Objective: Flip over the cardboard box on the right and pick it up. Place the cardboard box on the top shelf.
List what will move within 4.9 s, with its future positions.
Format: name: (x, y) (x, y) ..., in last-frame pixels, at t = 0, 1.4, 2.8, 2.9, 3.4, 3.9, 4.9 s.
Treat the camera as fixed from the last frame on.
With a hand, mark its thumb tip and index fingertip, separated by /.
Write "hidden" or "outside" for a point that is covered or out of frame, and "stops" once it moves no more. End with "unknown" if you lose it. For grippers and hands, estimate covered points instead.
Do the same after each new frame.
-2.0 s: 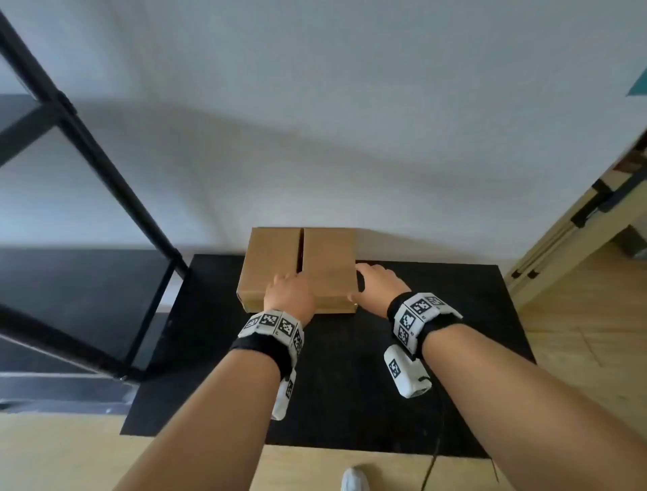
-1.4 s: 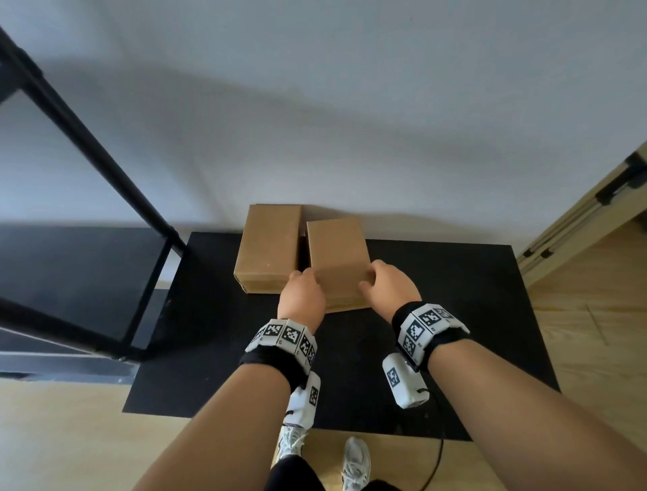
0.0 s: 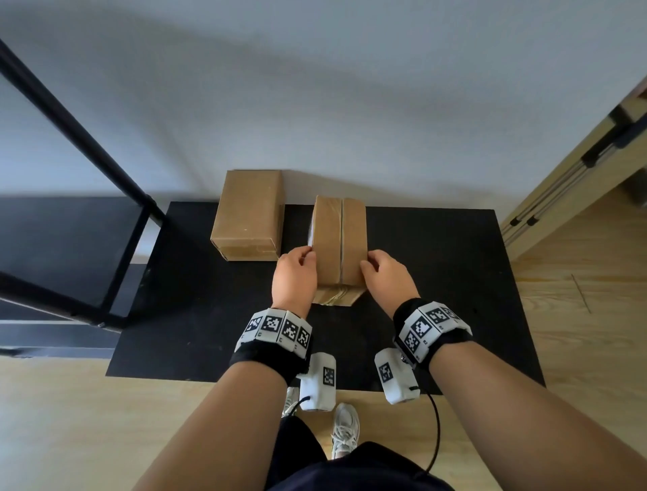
brown cardboard box with shipping label: (339, 248) (343, 286) (345, 205) (349, 180) (378, 39) outside (381, 6)
left hand: (309, 248)/(308, 242) (322, 268)/(322, 230) (314, 202)/(304, 204) (313, 178)/(310, 180) (298, 57)/(301, 50) (298, 31)/outside outside/(300, 2)
right hand: (363, 259)/(363, 257) (357, 280)/(348, 247) (364, 200)/(367, 202) (373, 176)/(373, 175) (457, 40)/(421, 41) (483, 16)/outside outside/(440, 22)

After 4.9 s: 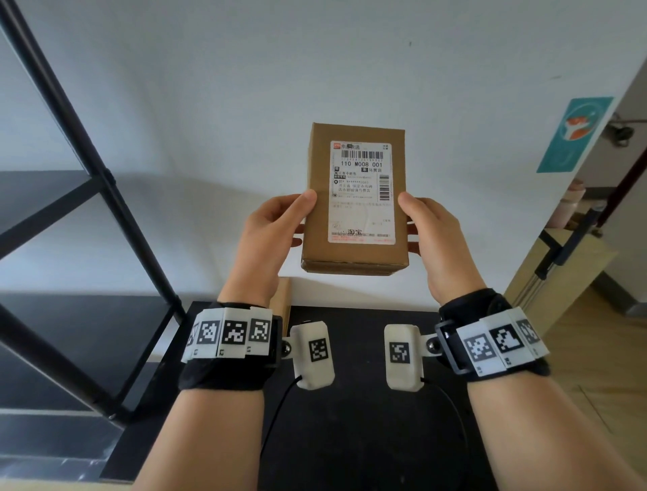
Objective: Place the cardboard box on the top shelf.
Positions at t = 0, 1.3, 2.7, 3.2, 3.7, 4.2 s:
brown cardboard box with shipping label: (356, 198) (227, 251) outside outside outside outside
left hand: (308, 191)/(313, 197) (198, 268)/(182, 249) outside outside outside outside
right hand: (404, 193)/(388, 206) (276, 246)/(267, 238) outside outside outside outside

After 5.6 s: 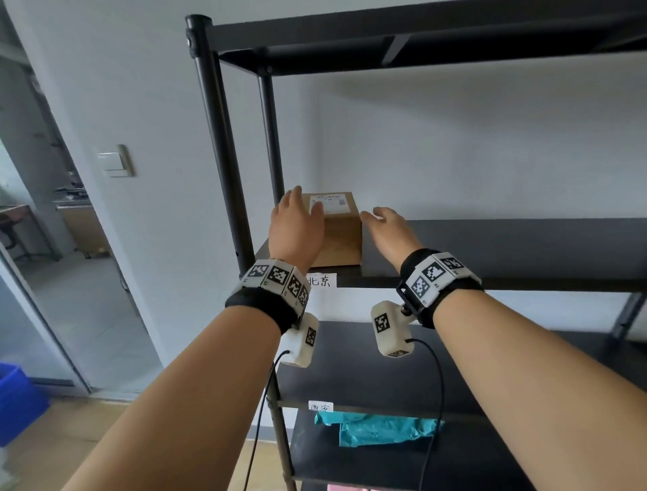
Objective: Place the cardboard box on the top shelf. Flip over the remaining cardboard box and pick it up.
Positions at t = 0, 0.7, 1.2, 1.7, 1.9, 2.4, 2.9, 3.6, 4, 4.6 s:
brown cardboard box with shipping label: (332, 227) (351, 233) hidden hidden hidden hidden hidden hidden hidden hidden
left hand: (315, 200)/(297, 186) (615, 265)/(606, 242) outside outside outside outside outside outside outside outside
right hand: (362, 210)/(373, 207) outside outside outside outside outside outside outside outside outside

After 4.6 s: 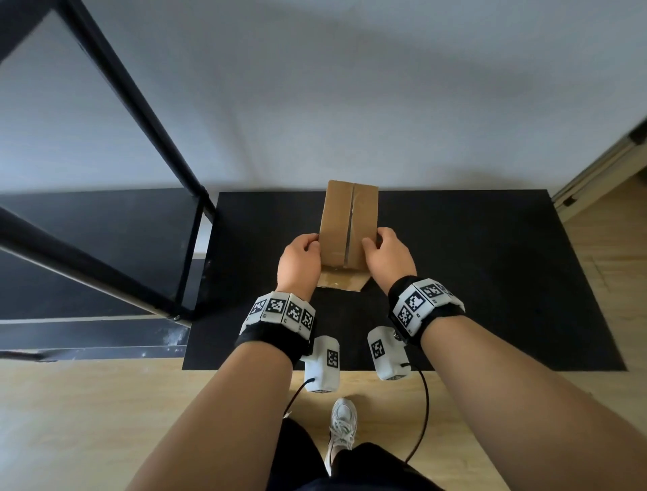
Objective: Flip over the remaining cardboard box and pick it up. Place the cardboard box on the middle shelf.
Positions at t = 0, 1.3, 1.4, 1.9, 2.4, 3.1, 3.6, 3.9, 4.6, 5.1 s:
brown cardboard box with shipping label: (348, 234) (333, 252) (330, 257) (323, 257) (316, 257) (318, 242) (316, 167) (321, 124) (326, 95) (327, 95)
left hand: (310, 240)/(316, 232) (308, 241)/(294, 210) (307, 242)/(293, 207) (308, 247)/(288, 221) (306, 256)/(270, 254) (303, 247)/(299, 247) (278, 183)/(273, 173) (273, 145)/(263, 125) (261, 144)/(249, 94) (268, 115)/(261, 97)
right hand: (367, 236)/(373, 231) (345, 247)/(354, 231) (342, 249)/(341, 232) (342, 237)/(346, 214) (335, 248)/(359, 223) (337, 231)/(338, 243) (349, 162)/(340, 168) (359, 133)/(358, 121) (364, 130)/(372, 97) (370, 113)/(367, 98)

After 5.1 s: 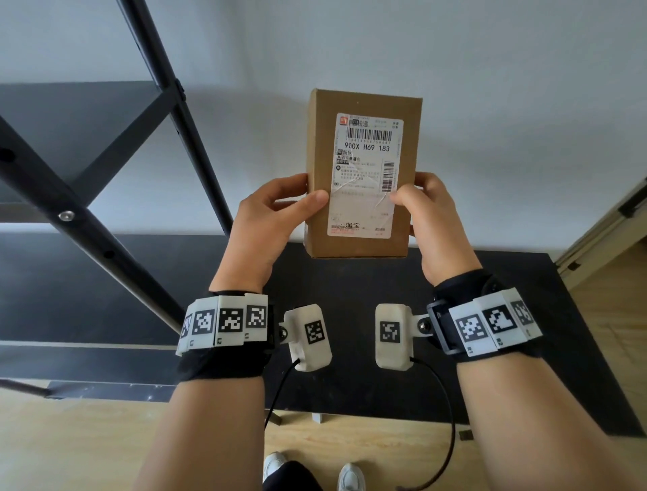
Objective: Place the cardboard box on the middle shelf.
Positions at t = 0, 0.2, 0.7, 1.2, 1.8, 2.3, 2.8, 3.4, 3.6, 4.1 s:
brown cardboard box with shipping label: (361, 174) (360, 177) (332, 197) (238, 313) outside outside outside outside outside outside
left hand: (321, 188)/(314, 175) (318, 186)/(313, 181) (287, 207)/(286, 205) (175, 332)/(195, 314) outside outside outside outside outside outside
right hand: (394, 189)/(391, 178) (390, 188)/(390, 181) (365, 203)/(348, 203) (274, 307)/(283, 300) outside outside outside outside outside outside

